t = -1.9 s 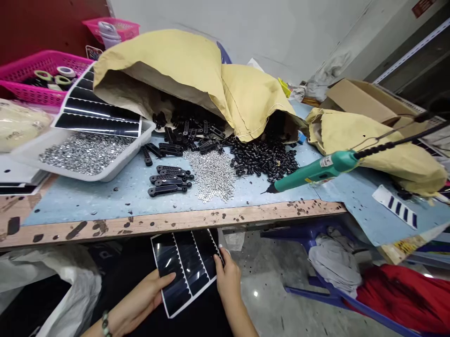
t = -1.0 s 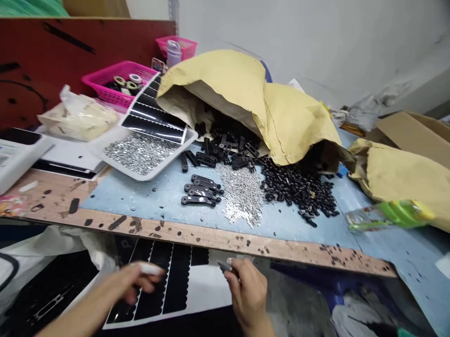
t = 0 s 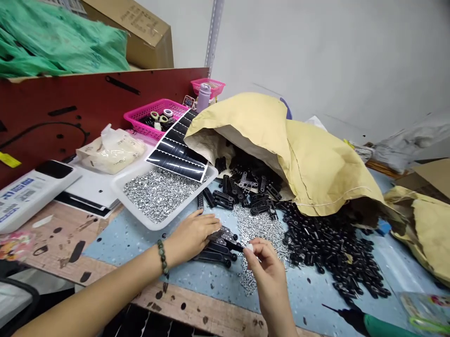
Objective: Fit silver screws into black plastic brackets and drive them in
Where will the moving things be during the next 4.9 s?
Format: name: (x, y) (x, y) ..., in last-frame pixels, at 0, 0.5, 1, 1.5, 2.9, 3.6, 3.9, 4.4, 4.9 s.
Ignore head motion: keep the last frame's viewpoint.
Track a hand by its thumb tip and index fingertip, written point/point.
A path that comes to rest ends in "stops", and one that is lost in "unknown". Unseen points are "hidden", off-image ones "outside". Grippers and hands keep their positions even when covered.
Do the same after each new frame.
strip of black stickers: (187, 291) (185, 282) (183, 282) (190, 277) (202, 268) (196, 244) (196, 262) (197, 259) hidden
bunch of assembled black brackets: (219, 247) (211, 252) (210, 251) (211, 251) (217, 250) (212, 247) (215, 252) (213, 250) (215, 254)
left hand: (208, 232)/(224, 227) (174, 262)/(204, 254) (177, 258)/(204, 254) (181, 256)/(205, 253) (186, 259)/(215, 243) (195, 238)/(207, 221) (191, 255)/(211, 236) (186, 255)/(212, 236) (199, 258)/(212, 227)
right hand: (248, 247)/(248, 258) (221, 242)/(224, 255) (219, 242)/(221, 254) (218, 243)/(219, 256) (225, 238)/(224, 240) (216, 248)/(210, 240) (223, 231)/(222, 232) (220, 231)/(219, 233) (230, 235)/(237, 225)

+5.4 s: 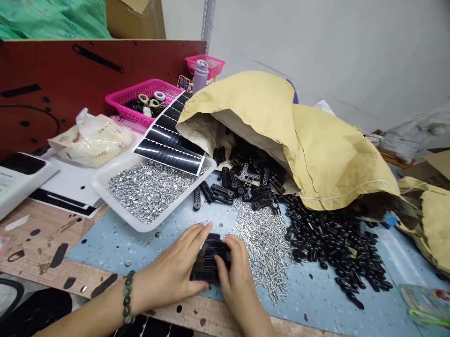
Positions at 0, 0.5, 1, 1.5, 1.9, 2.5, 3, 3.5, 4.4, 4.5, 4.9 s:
strip of black stickers: hidden hidden hidden hidden (157, 264) outside (180, 326) (180, 317) (185, 335) (184, 329) (171, 314)
bunch of assembled black brackets: (212, 259) (212, 254) (196, 283) (201, 275) (201, 273) (201, 273) (202, 266) (207, 260) (205, 259) (204, 260) (202, 264)
left hand: (201, 275)/(212, 225) (199, 268)/(219, 233) (199, 259)/(205, 275) (193, 261)/(204, 230) (190, 269)/(177, 223) (169, 317)/(203, 298) (169, 326)/(210, 283) (178, 303)/(207, 270) (172, 319)/(211, 282) (170, 321)/(209, 281) (161, 309)/(188, 261)
right hand: (224, 252)/(222, 236) (215, 284)/(207, 269) (226, 245)/(218, 240) (221, 240)/(218, 229) (225, 277)/(218, 278) (217, 279)/(213, 286) (217, 281)/(224, 262) (229, 277)/(225, 279) (222, 259)/(225, 252) (221, 259)/(229, 248) (179, 321)/(168, 318)

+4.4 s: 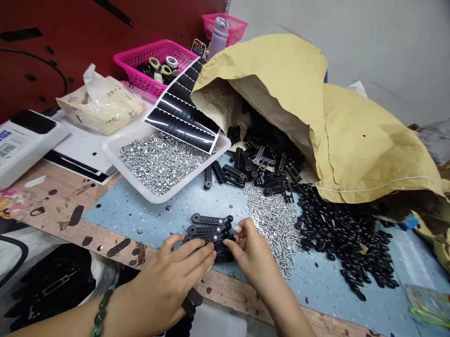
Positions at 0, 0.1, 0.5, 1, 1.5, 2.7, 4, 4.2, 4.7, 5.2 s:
black sticker sheet with white backing: (186, 327) (186, 327) (186, 327) (186, 327) (186, 327) (186, 327) (168, 332) (169, 333) (167, 334) (175, 296)
strip of black stickers: (192, 301) (192, 296) (182, 283) (153, 300) (166, 289) hidden hidden hidden hidden hidden
bunch of assembled black brackets: (213, 237) (213, 237) (213, 241) (205, 237) (204, 241) (210, 241) (217, 242) stops
left hand: (180, 286)/(219, 258) (178, 288)/(217, 257) (171, 276)/(199, 236) (171, 269)/(192, 249) (176, 271)/(196, 247) (190, 252)/(206, 234) (216, 275)/(220, 262) (215, 289)/(221, 271) (210, 286)/(222, 271) (181, 317)/(196, 311)
right hand: (229, 238)/(233, 233) (229, 238)/(238, 229) (189, 290)/(180, 287) (207, 239)/(201, 241) (209, 236)/(214, 224) (215, 225)/(223, 217) (229, 302)/(228, 288) (224, 295)/(225, 284) (215, 317)/(209, 313) (259, 289)/(257, 295)

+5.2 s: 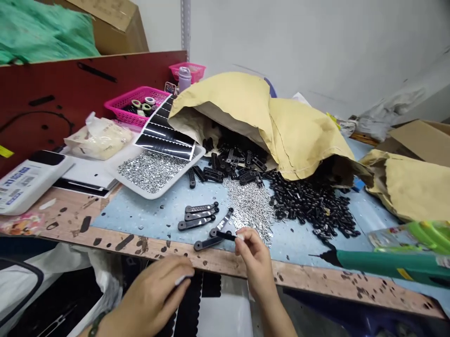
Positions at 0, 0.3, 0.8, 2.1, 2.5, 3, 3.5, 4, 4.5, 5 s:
left hand: (184, 278)/(195, 273) (179, 226)/(190, 211) (179, 223)/(192, 211) (196, 239)/(205, 203) (199, 233)/(209, 207) unknown
right hand: (236, 239)/(237, 247) (210, 202)/(213, 209) (205, 201)/(208, 210) (206, 238)/(203, 212) (207, 229)/(202, 207) (231, 224)/(231, 215) (198, 183)/(200, 174) (279, 181)/(282, 177) (285, 183)/(282, 184) (293, 177)/(288, 180)

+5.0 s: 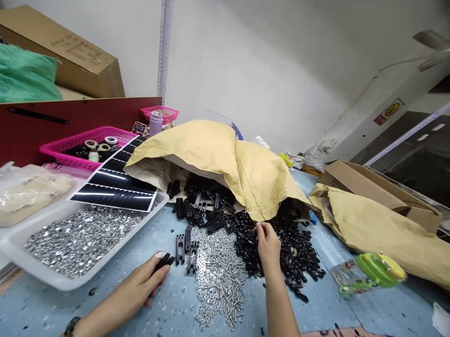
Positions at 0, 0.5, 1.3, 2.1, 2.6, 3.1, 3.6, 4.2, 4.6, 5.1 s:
black plastic bracket: (160, 278) (161, 280) (165, 300) (178, 306) (171, 312) (165, 304) stops
black plastic bracket: (192, 257) (192, 257) (192, 257) (192, 257) (192, 257) (190, 257) (183, 257) (171, 249) (181, 256) (181, 257)
right hand: (258, 223)/(256, 225) (182, 256)/(179, 271) (171, 267)/(162, 263) (190, 309)/(181, 308) (188, 278)/(195, 266) (235, 249)/(231, 243) (193, 251)/(200, 256) (189, 273)/(185, 262) (201, 270)/(194, 267) (196, 279)/(194, 282)

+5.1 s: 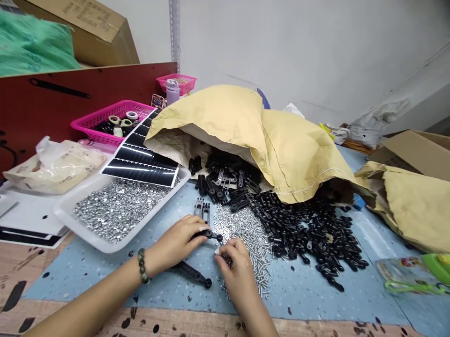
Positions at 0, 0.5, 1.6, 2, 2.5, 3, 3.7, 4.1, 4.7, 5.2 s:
black plastic bracket: (206, 234) (209, 256) (201, 265) (193, 267) stops
black plastic bracket: (206, 213) (206, 213) (206, 213) (214, 225) (216, 221) (212, 228) (198, 222) (214, 235) (206, 241) (191, 246)
black plastic bracket: (199, 208) (199, 208) (199, 208) (199, 208) (199, 208) (199, 208) (199, 208) (199, 208) (199, 208) (196, 198)
left hand: (208, 236)/(213, 234) (207, 253)/(217, 250) (200, 255)/(204, 259) (202, 229)/(214, 216) (221, 225)/(220, 226) (222, 235)/(218, 233) (200, 223)/(200, 224) (210, 233)/(213, 235) (203, 238)/(211, 243) (201, 206)/(198, 190)
right hand: (222, 254)/(219, 257) (218, 266)/(212, 259) (213, 249)/(212, 247) (223, 231)/(216, 222) (253, 217)/(249, 213) (225, 226)/(231, 228) (215, 247)/(217, 248) (224, 246)/(223, 239) (218, 248)/(212, 246) (259, 209)/(257, 204)

